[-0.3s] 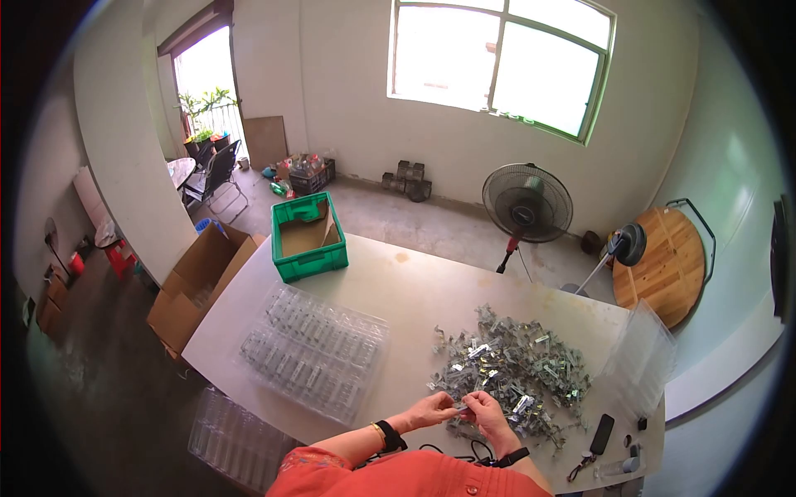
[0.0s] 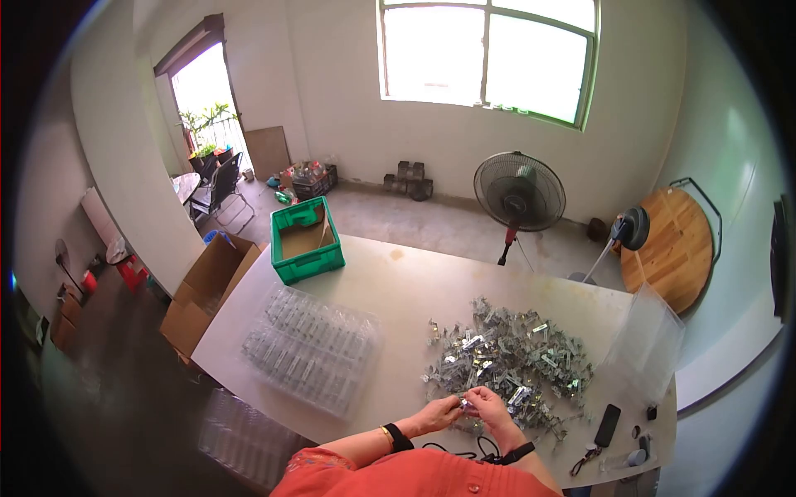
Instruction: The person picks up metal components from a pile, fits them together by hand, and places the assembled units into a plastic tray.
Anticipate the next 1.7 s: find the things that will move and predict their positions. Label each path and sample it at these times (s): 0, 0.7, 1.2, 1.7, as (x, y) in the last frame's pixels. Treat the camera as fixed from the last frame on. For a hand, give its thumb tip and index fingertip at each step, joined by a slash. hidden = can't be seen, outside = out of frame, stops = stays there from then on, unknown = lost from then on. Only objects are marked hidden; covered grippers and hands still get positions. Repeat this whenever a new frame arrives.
small metal component: (463, 403) (477, 393) (466, 394) (446, 395)
left hand: (463, 410)/(458, 408) (466, 387)/(467, 399) (457, 389)/(456, 401) (440, 390)/(438, 401)
right hand: (469, 392)/(467, 394) (487, 396)/(485, 399) (473, 398)/(472, 401) (455, 399)/(455, 403)

